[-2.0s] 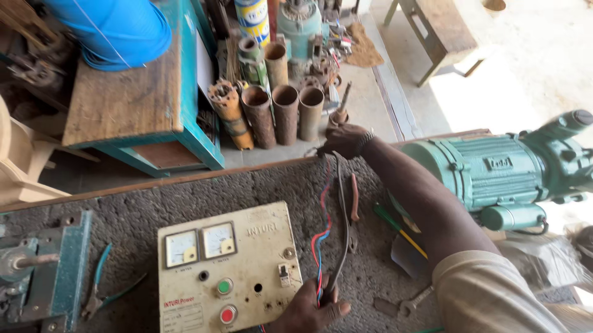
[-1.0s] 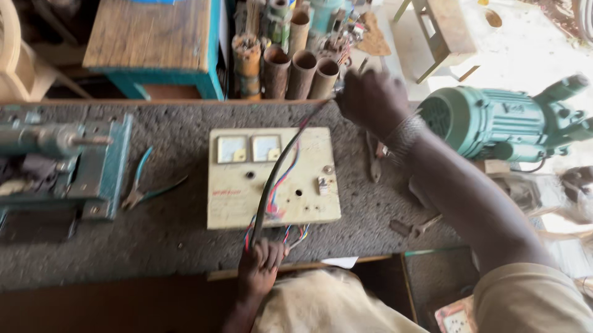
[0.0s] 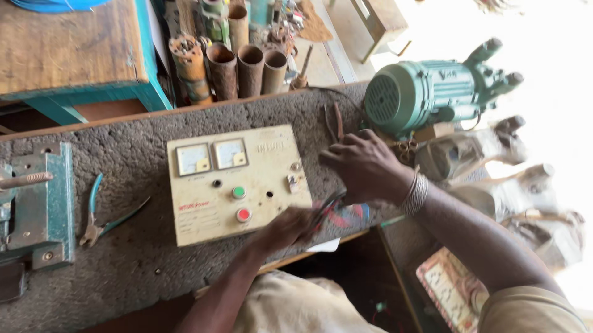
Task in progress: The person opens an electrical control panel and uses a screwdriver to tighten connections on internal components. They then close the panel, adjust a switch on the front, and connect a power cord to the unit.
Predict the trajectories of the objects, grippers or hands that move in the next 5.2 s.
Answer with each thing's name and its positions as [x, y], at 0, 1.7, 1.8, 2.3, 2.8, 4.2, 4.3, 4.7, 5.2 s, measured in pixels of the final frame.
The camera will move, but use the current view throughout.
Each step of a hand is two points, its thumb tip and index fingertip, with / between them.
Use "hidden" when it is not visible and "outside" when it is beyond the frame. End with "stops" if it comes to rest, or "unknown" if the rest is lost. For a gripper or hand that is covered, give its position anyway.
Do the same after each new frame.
grey power cable with red and blue wires and plug: [332, 205] [277, 184] [284, 178] [342, 209] [245, 182] [293, 181] [288, 177] [313, 191] [326, 207]
left hand: [314, 209]/[317, 231] [267, 208]/[276, 210] [281, 204]/[287, 201] [329, 261]/[316, 247] [215, 208]/[234, 215] [295, 213]/[297, 209] [280, 201]/[285, 203] [333, 213]/[334, 221] [334, 243]/[335, 198]
right hand: [344, 192]/[333, 165] [390, 209]/[388, 206] [353, 242]/[359, 246] [358, 187]/[346, 183] [322, 148]/[323, 136] [385, 158]/[403, 170] [375, 204]/[373, 202] [350, 263]/[353, 252] [418, 275]/[385, 259]

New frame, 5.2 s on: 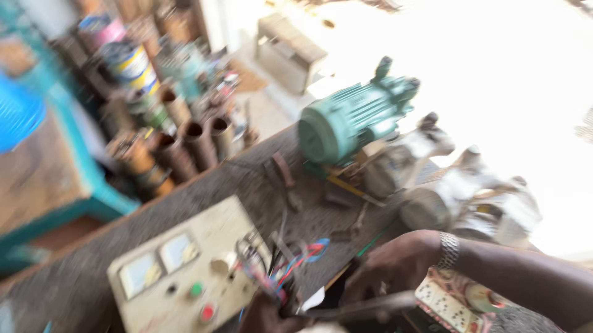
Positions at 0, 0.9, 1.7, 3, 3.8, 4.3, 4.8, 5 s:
grey power cable with red and blue wires and plug: [283, 273] [269, 244] [239, 248] [276, 277] [258, 247] [301, 256] [314, 287] [299, 257]
left hand: [304, 307]/[291, 259] [280, 285]/[269, 263] [282, 271]/[257, 251] [275, 319]/[268, 293] [223, 290]/[243, 289] [323, 300]/[313, 287] [293, 323]/[298, 315] [268, 276]/[274, 281]
right hand: [389, 317]/[355, 310] [344, 189]/[332, 200] [420, 224]/[424, 217] unknown

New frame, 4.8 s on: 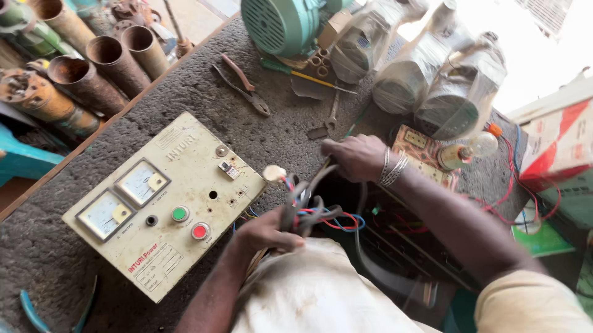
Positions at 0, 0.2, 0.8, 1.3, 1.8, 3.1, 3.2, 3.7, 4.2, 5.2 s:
grey power cable with red and blue wires and plug: [310, 205] [288, 182] [306, 177] [307, 184] [269, 165] [261, 203] [256, 202] [204, 213] [197, 187] [221, 196]
cream electrical control panel: [169, 205] [169, 205] [169, 205] [169, 205] [169, 205] [169, 205] [169, 205] [169, 205] [169, 205] [158, 217]
left hand: [298, 241]/[300, 234] [263, 205]/[270, 209] [294, 179]/[314, 184] [319, 218]/[322, 199] [240, 169]/[257, 162] [236, 221]/[255, 213] [227, 221]/[247, 213] [195, 214]/[175, 204] [188, 209]/[163, 207] [140, 248]/[123, 229]
right hand: [334, 177]/[330, 159] [331, 212]/[333, 196] [345, 223]/[345, 216] [337, 166]/[330, 154] [362, 238]/[356, 234] [268, 197]/[244, 166] [263, 193]/[240, 165] [165, 195]/[147, 181] [214, 193]/[238, 123] [222, 183]/[225, 129]

